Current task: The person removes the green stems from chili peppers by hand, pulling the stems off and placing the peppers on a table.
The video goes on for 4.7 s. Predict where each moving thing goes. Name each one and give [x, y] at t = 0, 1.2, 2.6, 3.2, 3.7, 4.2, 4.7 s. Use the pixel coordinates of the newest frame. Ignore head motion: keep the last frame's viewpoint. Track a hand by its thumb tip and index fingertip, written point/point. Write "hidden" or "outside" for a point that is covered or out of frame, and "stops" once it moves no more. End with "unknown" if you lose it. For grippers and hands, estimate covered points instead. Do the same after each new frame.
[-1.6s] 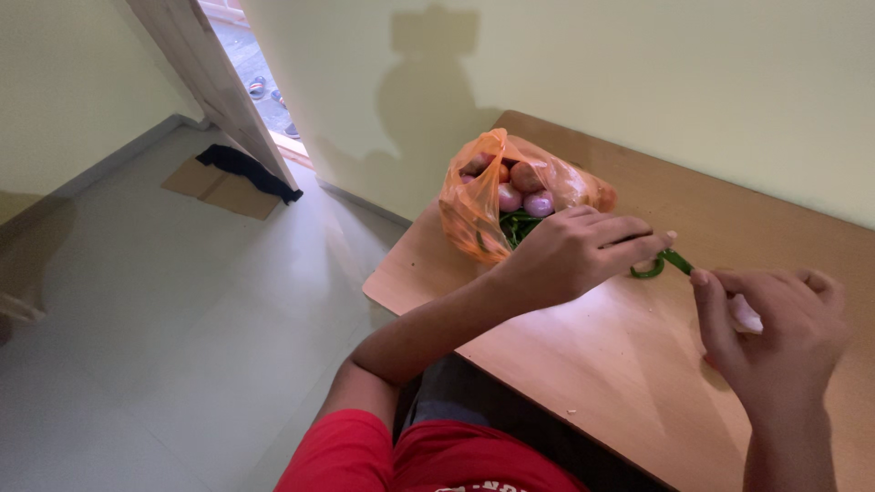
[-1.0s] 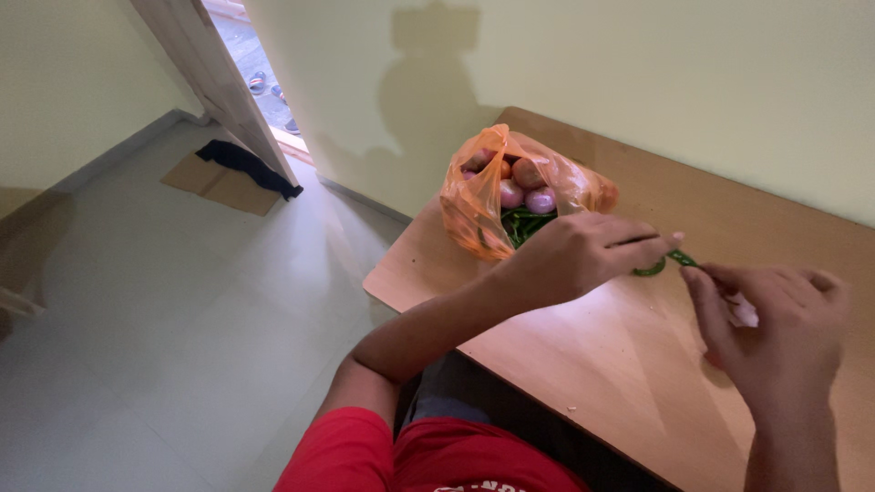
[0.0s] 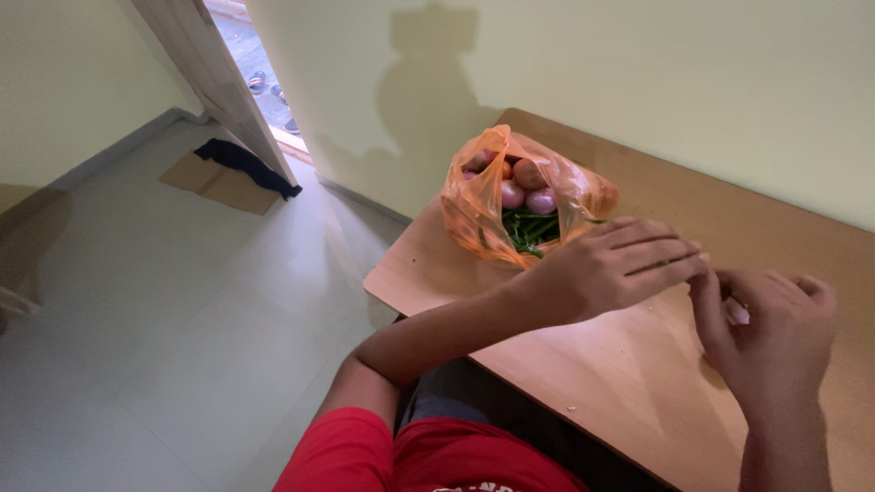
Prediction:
long green chili pepper: hidden [696, 281] hidden [708, 242] [672, 274] [698, 258] [719, 238]
left hand: [657, 284]/[700, 257] [648, 288]/[688, 266] [644, 280]/[690, 250] [614, 250]/[658, 224] [667, 282]/[692, 243] [636, 268]/[677, 238] [592, 241]/[644, 214]
right hand: [699, 274]/[708, 292] [703, 291]/[721, 285] [681, 273]/[693, 287] [752, 274]/[755, 290] [689, 282]/[705, 286] [718, 276]/[731, 289] [760, 270]/[767, 281]

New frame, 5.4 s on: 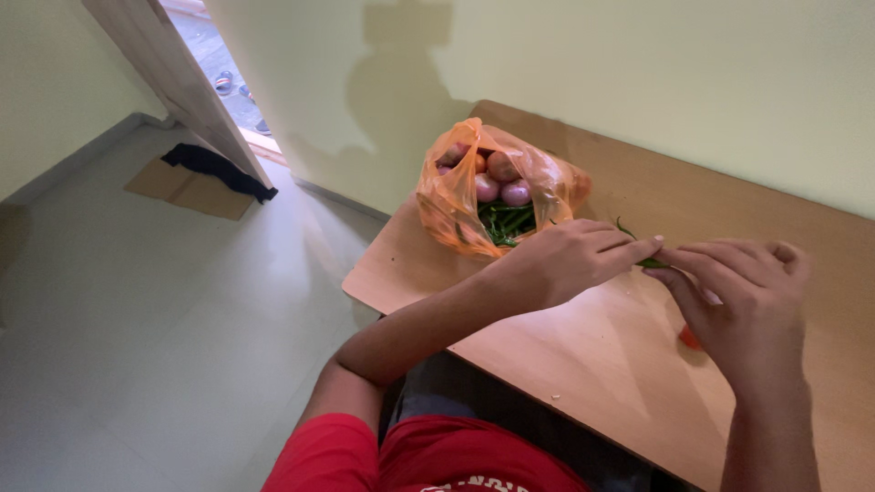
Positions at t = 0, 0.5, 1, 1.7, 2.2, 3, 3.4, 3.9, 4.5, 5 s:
long green chili pepper: [652, 262] [666, 253] [692, 229] [651, 254] [694, 217] [655, 267] [659, 259] [663, 249] [670, 234] [696, 229]
left hand: [612, 269]/[658, 236] [605, 259]/[640, 234] [578, 236]/[624, 211] [610, 260]/[648, 231] [571, 235]/[612, 202] [649, 291]/[666, 250] [640, 280]/[661, 257] [647, 274]/[665, 245] [628, 254]/[646, 215] [615, 249]/[638, 218]
right hand: [656, 271]/[673, 261] [693, 261]/[713, 259] [751, 266]/[760, 267] [669, 262]/[685, 274] [753, 275]/[755, 273] [675, 252]/[669, 279] [678, 253]/[673, 279] [666, 267]/[670, 262] [702, 252]/[713, 248] [721, 254]/[732, 243]

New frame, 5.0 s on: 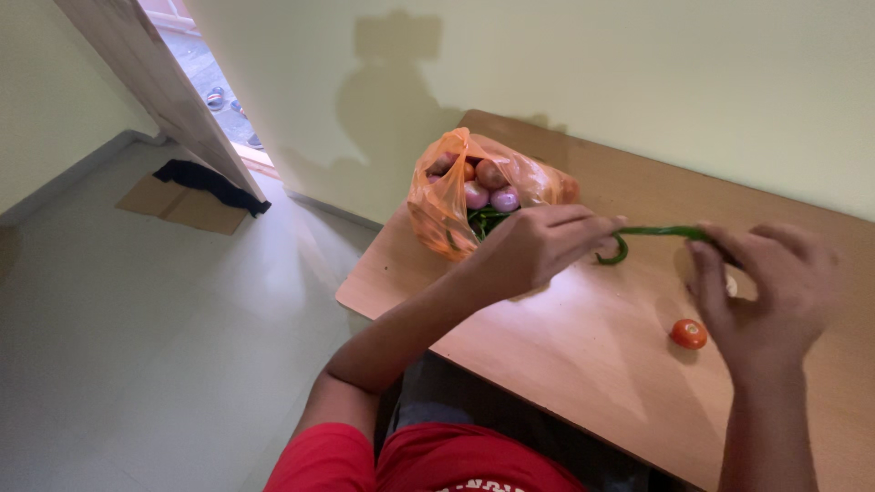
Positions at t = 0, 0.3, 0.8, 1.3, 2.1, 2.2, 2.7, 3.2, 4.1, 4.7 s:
long green chili pepper: [677, 231] [700, 215] [654, 249] [678, 232] [663, 240] [674, 235] [692, 218] [658, 246] [636, 253] [629, 251]
left hand: [599, 253]/[619, 222] [592, 236]/[611, 204] [604, 264]/[641, 235] [577, 244]/[612, 218] [606, 265]/[627, 224] [599, 255]/[624, 220] [594, 244]/[620, 208] [606, 266]/[643, 226] [598, 259]/[633, 227] [598, 260]/[625, 230]
right hand: [703, 254]/[713, 244] [724, 250]/[733, 236] [648, 255]/[665, 250] [704, 254]/[716, 246] [681, 254]/[692, 248] [692, 251]/[704, 243] [707, 246]/[722, 239] [671, 259]/[678, 249] [637, 260]/[649, 250] [633, 261]/[647, 257]

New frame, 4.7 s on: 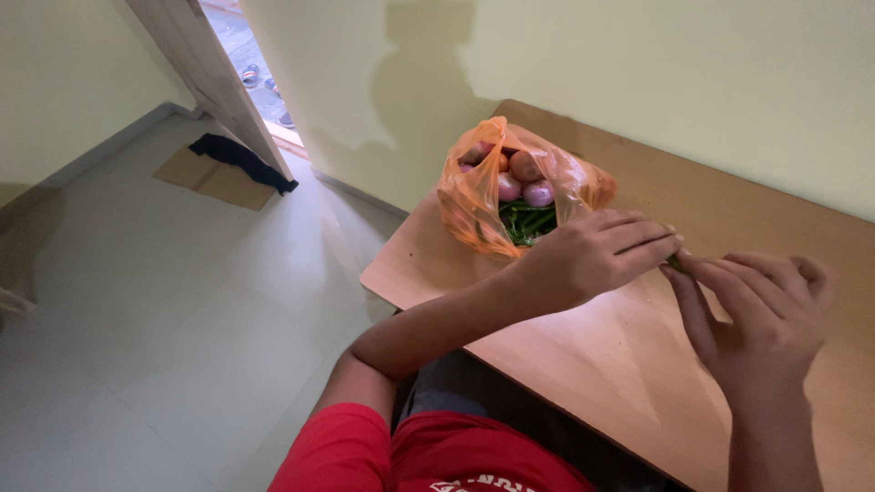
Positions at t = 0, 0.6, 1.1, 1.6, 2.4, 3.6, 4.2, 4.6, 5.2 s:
long green chili pepper: [675, 261] [698, 246] [735, 214] [689, 266] [731, 223] [719, 233] [692, 260] [722, 229] [687, 262]
left hand: [642, 267]/[674, 239] [621, 245]/[666, 210] [602, 222]/[643, 196] [645, 272]/[693, 247] [618, 234]/[677, 196] [639, 247]/[674, 211] [653, 269]/[684, 241] [632, 237]/[658, 205] [639, 264]/[680, 241]
right hand: [677, 272]/[693, 269] [725, 272]/[741, 267] [769, 284]/[781, 269] [695, 278]/[711, 280] [770, 279]/[781, 268] [758, 276]/[769, 272] [715, 276]/[731, 283] [775, 278]/[786, 273] [703, 275]/[720, 278]

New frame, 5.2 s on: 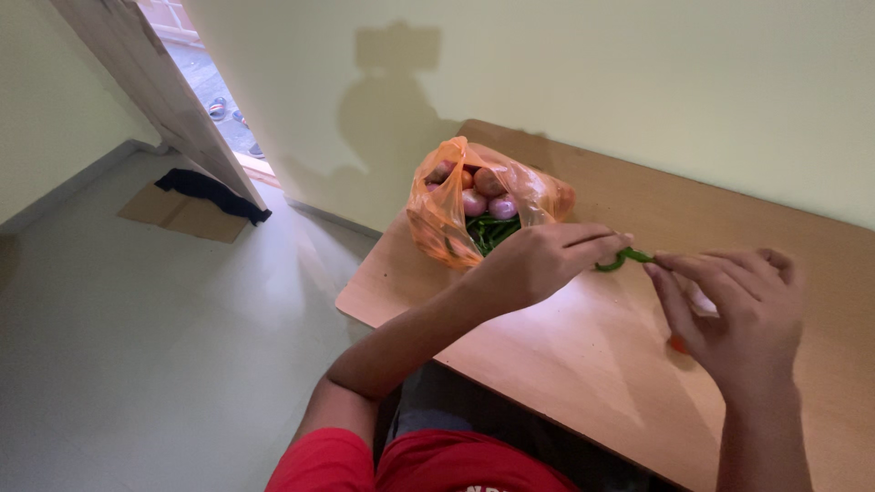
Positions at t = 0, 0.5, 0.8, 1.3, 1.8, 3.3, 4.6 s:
long green chili pepper: [636, 256] [664, 218] [584, 209] [647, 265] [661, 258] [652, 231] [670, 238]
left hand: [592, 261]/[626, 237] [566, 231]/[608, 196] [610, 272]/[647, 240] [624, 283]/[642, 251] [600, 265]/[630, 240] [582, 246]/[616, 215] [600, 263]/[616, 237]
right hand: [653, 267]/[668, 268] [708, 264]/[722, 265] [650, 263]/[665, 268] [669, 261]/[677, 271] [716, 253]/[710, 266] [711, 269]/[717, 270] [731, 280]/[738, 273]

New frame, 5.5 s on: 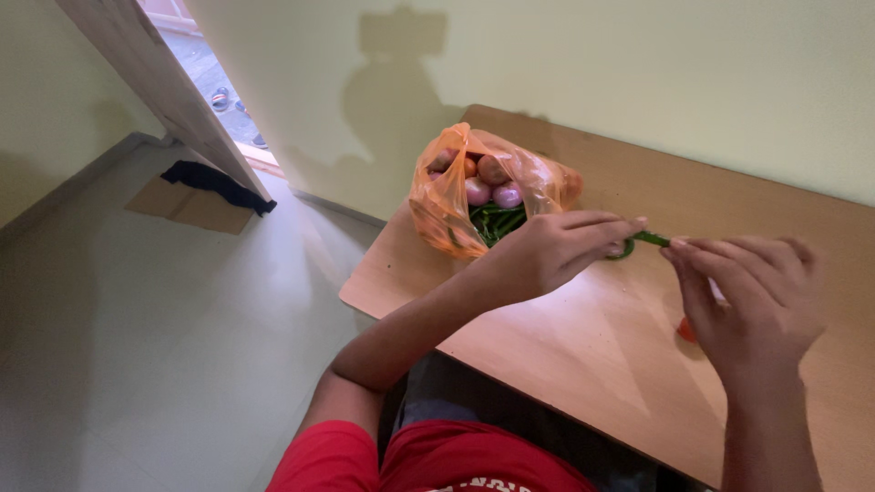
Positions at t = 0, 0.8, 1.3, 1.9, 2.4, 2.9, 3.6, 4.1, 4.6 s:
long green chili pepper: [651, 239] [672, 211] [644, 243] [682, 224] [669, 235] [685, 227] [666, 234] [653, 258] [702, 222]
left hand: [612, 255]/[645, 218] [590, 234]/[617, 189] [618, 260]/[646, 226] [610, 250]/[626, 220] [639, 259]/[658, 209] [621, 250]/[637, 219] [633, 253]/[657, 215] [646, 274]/[663, 245] [617, 250]/[627, 223]
right hand: [673, 252]/[686, 260] [735, 250]/[738, 247] [658, 247]/[669, 252] [742, 241]/[752, 243] [708, 246]/[724, 250] [734, 242]/[747, 244] [687, 247]/[703, 251] [673, 264]/[682, 270] [771, 248]/[782, 250]

